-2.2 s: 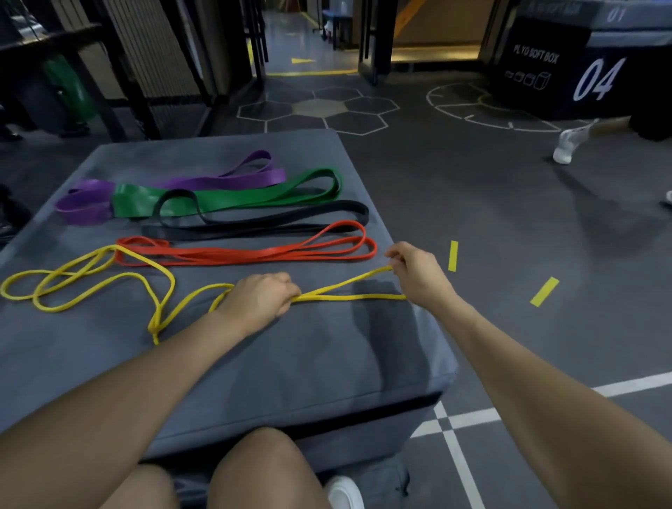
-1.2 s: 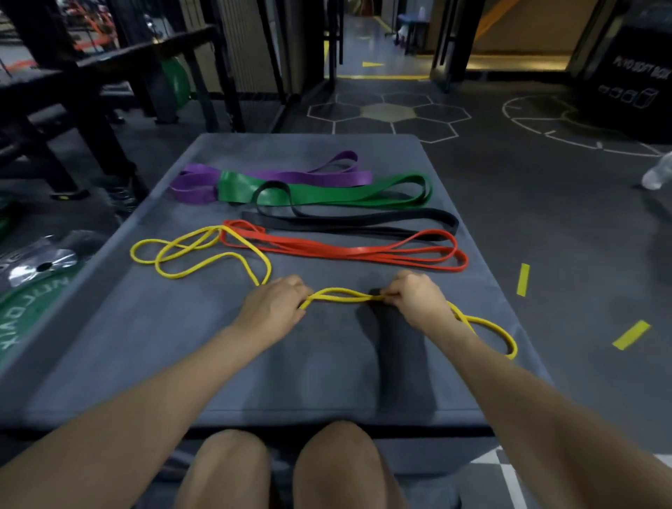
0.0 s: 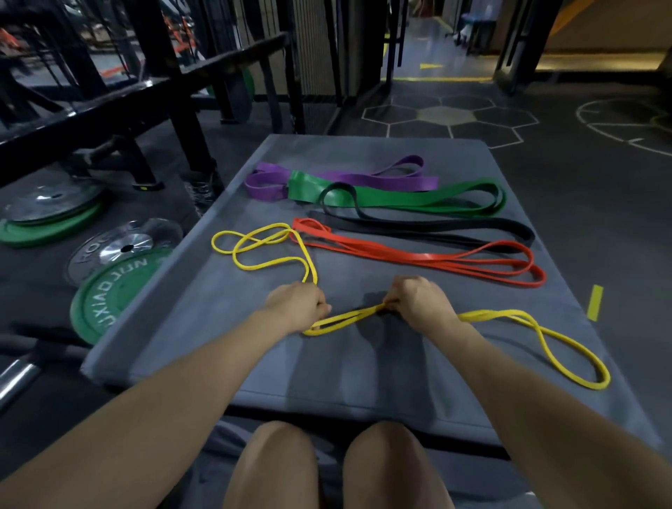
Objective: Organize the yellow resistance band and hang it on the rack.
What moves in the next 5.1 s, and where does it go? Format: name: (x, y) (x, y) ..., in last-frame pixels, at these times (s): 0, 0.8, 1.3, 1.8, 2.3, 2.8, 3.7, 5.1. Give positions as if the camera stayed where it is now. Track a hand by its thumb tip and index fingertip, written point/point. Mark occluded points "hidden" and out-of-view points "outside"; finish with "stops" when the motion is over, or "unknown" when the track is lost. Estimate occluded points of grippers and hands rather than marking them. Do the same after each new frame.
yellow resistance band: (341, 319) (332, 316) (328, 312) (335, 308) (366, 312) (367, 296) (408, 285) (384, 319)
left hand: (330, 303)/(315, 314) (268, 285)/(202, 274) (230, 290)/(218, 283) (234, 255)/(235, 258) (323, 289)/(348, 277) (311, 292)/(339, 282) (283, 268)/(288, 266) (428, 342)/(436, 307)
right hand: (388, 303)/(384, 303) (389, 302)/(383, 301) (389, 303)/(386, 301) (388, 302)/(389, 301) (388, 302)/(385, 300) (359, 255)/(370, 265) (569, 255)/(557, 266) (533, 328)/(542, 329)

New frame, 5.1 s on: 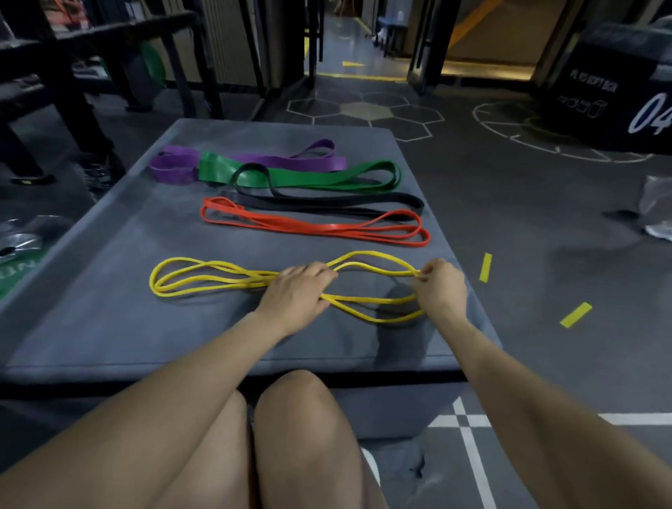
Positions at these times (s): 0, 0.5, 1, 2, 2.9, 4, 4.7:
yellow resistance band: (294, 281) (316, 285) (304, 283) (299, 285) (264, 268) hidden hidden
left hand: (332, 296)/(339, 265) (316, 289)/(324, 275) (309, 290)/(318, 258) (281, 284)/(281, 272) (239, 271)/(238, 275) unknown
right hand: (417, 275)/(425, 275) (462, 282)/(452, 278) (431, 262)/(428, 249) (317, 285)/(317, 283) (293, 273)/(289, 265) unknown

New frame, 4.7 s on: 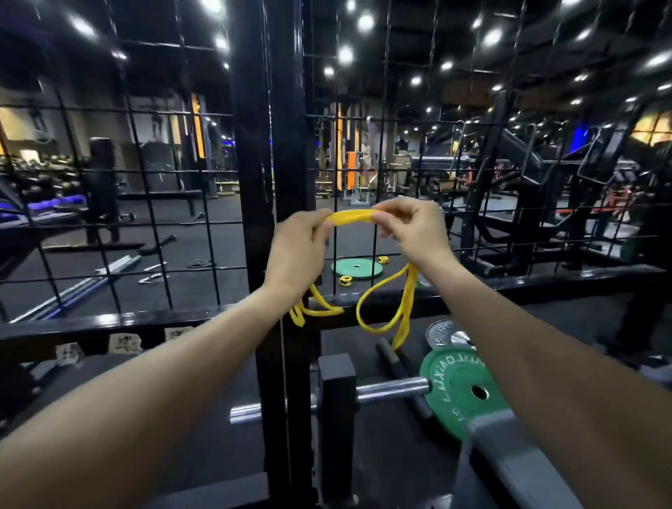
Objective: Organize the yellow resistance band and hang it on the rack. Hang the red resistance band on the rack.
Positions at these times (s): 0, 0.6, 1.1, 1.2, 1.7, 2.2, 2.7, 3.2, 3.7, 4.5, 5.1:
yellow resistance band: (352, 217) (362, 154) (374, 180) (377, 181) (374, 183) (376, 183) (369, 200) (369, 200) hidden hidden hidden
left hand: (329, 215)/(339, 216) (335, 148)/(337, 150) (348, 206)/(355, 207) (360, 208)/(364, 207) (358, 217)/(356, 202) (361, 215)/(349, 181) (403, 229)/(403, 209) outside outside outside outside
right hand: (375, 214)/(370, 212) (385, 146)/(388, 147) (393, 186)/(388, 166) (399, 195)/(395, 175) (385, 214)/(374, 209) (402, 207)/(406, 192) (444, 228)/(450, 211) outside outside outside outside

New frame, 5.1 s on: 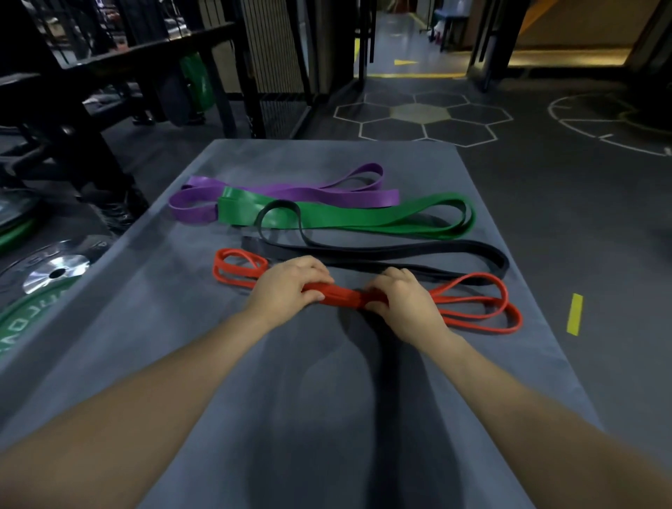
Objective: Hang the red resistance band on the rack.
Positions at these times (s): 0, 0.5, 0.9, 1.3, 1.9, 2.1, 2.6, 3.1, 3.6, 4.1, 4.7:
red resistance band: (346, 297) (342, 298) (344, 298) (343, 296) (355, 299) (356, 300) (348, 300) (346, 302) (302, 310) hidden hidden
left hand: (323, 297)/(332, 279) (328, 296)/(325, 294) (323, 291)/(326, 284) (328, 275)/(330, 271) (334, 287)/(334, 285) (333, 288)/(329, 286) (334, 289)/(326, 284) (330, 291)/(318, 284) (288, 286)/(270, 293) outside unknown
right hand: (367, 301)/(368, 285) (366, 304)/(371, 295) (368, 298)/(372, 295) (367, 296)/(361, 277) (387, 305)/(386, 294) (383, 304)/(386, 292) (361, 312)/(369, 295) (358, 305)/(369, 291) (331, 302)/(340, 309) outside unknown

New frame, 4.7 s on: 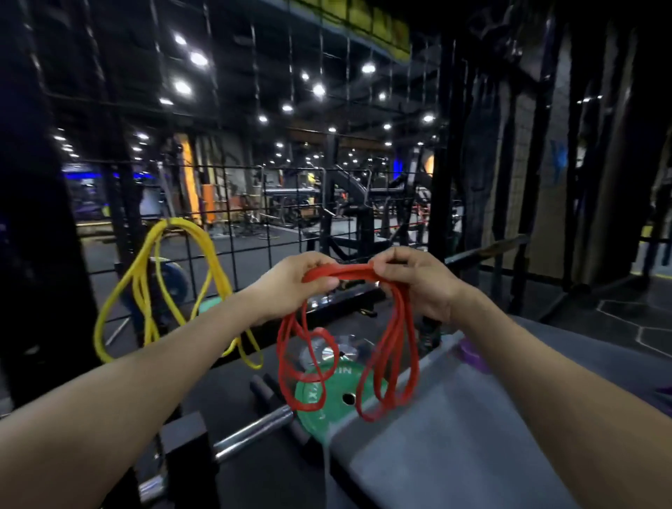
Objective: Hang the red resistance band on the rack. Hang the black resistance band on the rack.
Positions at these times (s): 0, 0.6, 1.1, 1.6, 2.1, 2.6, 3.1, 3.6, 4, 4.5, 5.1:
red resistance band: (352, 273) (290, 170) (277, 213) (274, 211) (274, 215) (269, 217) (269, 217) hidden hidden hidden hidden
black resistance band: outside outside outside outside outside outside outside (649, 471) (670, 485) outside (662, 488)
left hand: (340, 278)/(342, 271) (270, 160)/(265, 165) (262, 207)/(255, 211) (261, 226)/(261, 227) (259, 249)/(244, 218) (289, 252)/(283, 231) (466, 348)/(465, 330) (616, 458)/(615, 436) (638, 467)/(637, 453) (636, 463)/(640, 463) (646, 477)/(647, 464)
right hand: (371, 269)/(375, 265) (306, 178)/(302, 169) (291, 223)/(288, 217) (284, 227)/(281, 203) (288, 245)/(283, 220) (316, 254)/(319, 233) (513, 365)/(506, 354) outside outside outside outside

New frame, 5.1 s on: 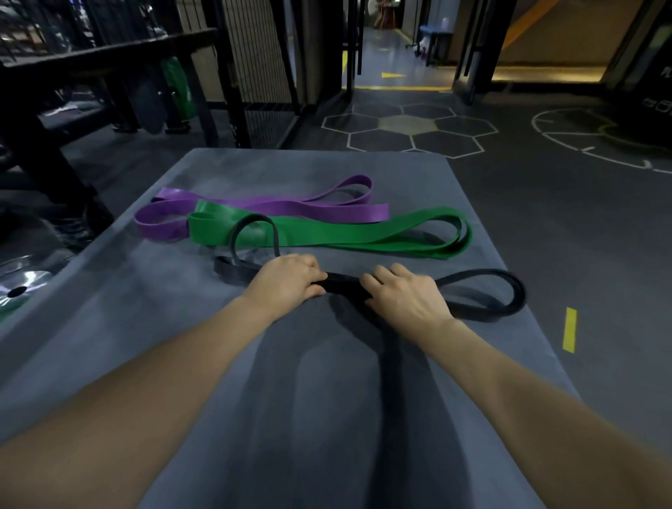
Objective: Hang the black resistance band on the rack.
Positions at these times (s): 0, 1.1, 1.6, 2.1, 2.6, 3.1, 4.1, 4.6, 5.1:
black resistance band: (344, 284) (343, 285) (346, 286) (351, 285) (357, 287) (419, 273) (378, 267) (337, 211) hidden
left hand: (330, 285)/(333, 268) (301, 268)/(283, 276) (280, 266)/(254, 272) (275, 257)/(264, 261) (289, 237)/(273, 228) (396, 268)/(404, 256) (348, 274)/(343, 247) (315, 219)/(306, 225) outside
right hand: (374, 314)/(378, 294) (387, 309)/(386, 308) (382, 291)/(374, 289) (381, 285)/(373, 285) (380, 290)/(371, 290) (395, 313)/(372, 305) (403, 301)/(407, 299) (375, 235)/(370, 220) outside

